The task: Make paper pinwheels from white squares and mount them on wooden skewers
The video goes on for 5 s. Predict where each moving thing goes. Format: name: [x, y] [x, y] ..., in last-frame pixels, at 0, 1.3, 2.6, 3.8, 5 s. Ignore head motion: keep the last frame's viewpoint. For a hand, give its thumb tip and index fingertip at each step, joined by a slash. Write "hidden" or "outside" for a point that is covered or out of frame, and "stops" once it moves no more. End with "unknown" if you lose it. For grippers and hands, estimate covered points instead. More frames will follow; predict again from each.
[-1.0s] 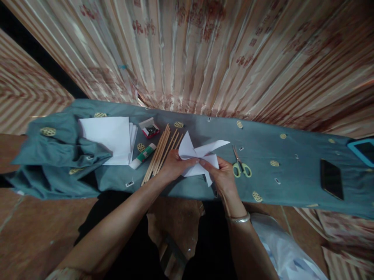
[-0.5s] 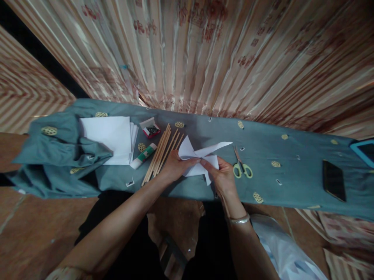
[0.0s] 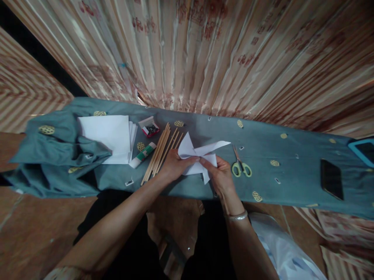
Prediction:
white paper pinwheel: [199, 156] [197, 157] [196, 154] [200, 172] [213, 188]
left hand: [199, 158]/[197, 157] [198, 158]/[195, 159] [197, 160]/[196, 156] [175, 149]/[179, 146] [201, 182]/[201, 176]
right hand: [200, 161]/[201, 157] [198, 160]/[199, 157] [196, 161]/[198, 157] [205, 177]/[204, 177] [228, 190]/[224, 185]

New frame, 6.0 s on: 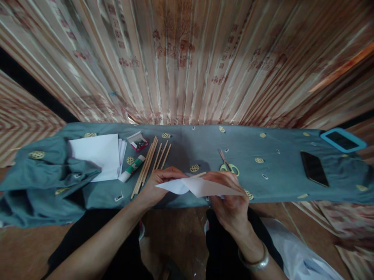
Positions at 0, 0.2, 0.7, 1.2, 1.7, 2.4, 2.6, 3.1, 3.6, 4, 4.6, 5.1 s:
white paper pinwheel: [197, 187] [197, 183] [199, 176] [200, 176] [200, 174] [214, 163] [212, 160] [205, 151] [198, 138] stops
wooden skewer: [193, 177] [193, 177] hidden hidden hidden [191, 173] [190, 173] [186, 168] [181, 168] [185, 170] stops
left hand: [186, 185]/[187, 181] [187, 183]/[185, 181] [188, 182]/[187, 182] [189, 185]/[187, 184] [189, 183]/[188, 182] [185, 177]/[188, 175] [183, 178]/[187, 176] [181, 175]/[184, 174] [183, 171]/[182, 167] [188, 172]/[186, 167] stops
right hand: [209, 186]/[201, 180] [208, 183]/[202, 181] [202, 175]/[203, 175] [203, 174]/[203, 173] [202, 171]/[203, 170] [216, 164]/[216, 162] [213, 160]/[214, 158] [213, 151]/[212, 147] [234, 144]/[230, 147] [205, 156]/[204, 156] [214, 151]/[209, 159] [214, 151]/[214, 153]

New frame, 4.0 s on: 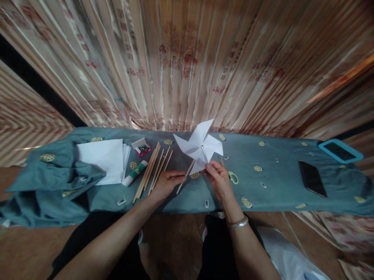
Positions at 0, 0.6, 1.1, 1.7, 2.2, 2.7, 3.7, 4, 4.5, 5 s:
right hand: [206, 164]/[204, 163] [215, 160]/[210, 167] [214, 160]/[214, 160] [203, 166]/[203, 170] [197, 168]/[196, 172] [200, 167]/[199, 170] [212, 163]/[212, 165] [206, 165]/[206, 168] [197, 167]/[197, 174] [200, 168]/[199, 176]

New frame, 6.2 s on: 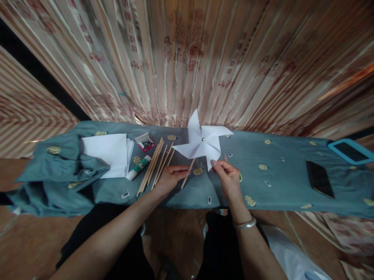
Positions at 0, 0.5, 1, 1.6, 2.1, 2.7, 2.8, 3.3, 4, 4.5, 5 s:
white paper pinwheel: [203, 139] [203, 139] [203, 140] [203, 139] [204, 140] [208, 144] [209, 145] [207, 142] [207, 142] [210, 144] [207, 142]
right hand: [212, 162]/[212, 169] [201, 165]/[201, 173] [196, 165]/[196, 172] [198, 165]/[199, 172] [194, 165]/[194, 171] [234, 158]/[231, 157] [232, 158]/[230, 156] [213, 164]/[214, 169] [200, 166]/[202, 174] [228, 160]/[228, 160] [216, 164]/[214, 169]

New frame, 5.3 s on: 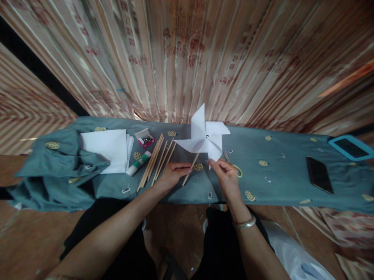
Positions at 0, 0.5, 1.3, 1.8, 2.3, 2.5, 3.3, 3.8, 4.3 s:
white paper pinwheel: [207, 136] [208, 138] [221, 152] [220, 152] [218, 152] [217, 152] [213, 147] [192, 130] [216, 118]
wooden skewer: [191, 169] [192, 169] [197, 180] [198, 181] [198, 182] [198, 181] [196, 178] [188, 166] [211, 155]
left hand: [195, 170]/[193, 166] [196, 171]/[195, 167] [199, 182]/[199, 178] [199, 183]/[200, 180] [198, 184]/[202, 182] [197, 184]/[201, 181] [198, 181]/[198, 176] [194, 168]/[193, 163] [195, 166]/[193, 159]
right hand: [210, 161]/[208, 168] [200, 162]/[199, 168] [224, 154]/[222, 153] [221, 153]/[221, 151] [219, 154]/[220, 151] [218, 154]/[219, 151] [223, 151]/[219, 150] [194, 174]/[195, 175] [209, 167]/[208, 171]

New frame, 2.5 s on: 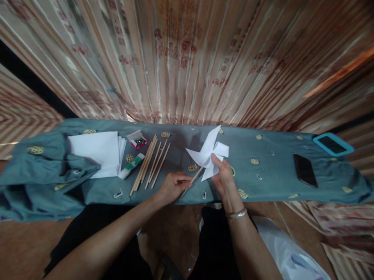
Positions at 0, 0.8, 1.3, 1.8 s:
white paper pinwheel: [210, 153] [205, 148] [184, 131] [207, 119]
wooden skewer: [192, 182] [190, 180] [181, 168] [204, 156]
left hand: [191, 185]/[196, 182] [192, 182]/[192, 177] [187, 169]/[186, 164] [189, 167]/[187, 160]
right hand: [211, 154]/[213, 152] [215, 151]/[212, 151] [188, 176]/[189, 176] [203, 168]/[202, 171]

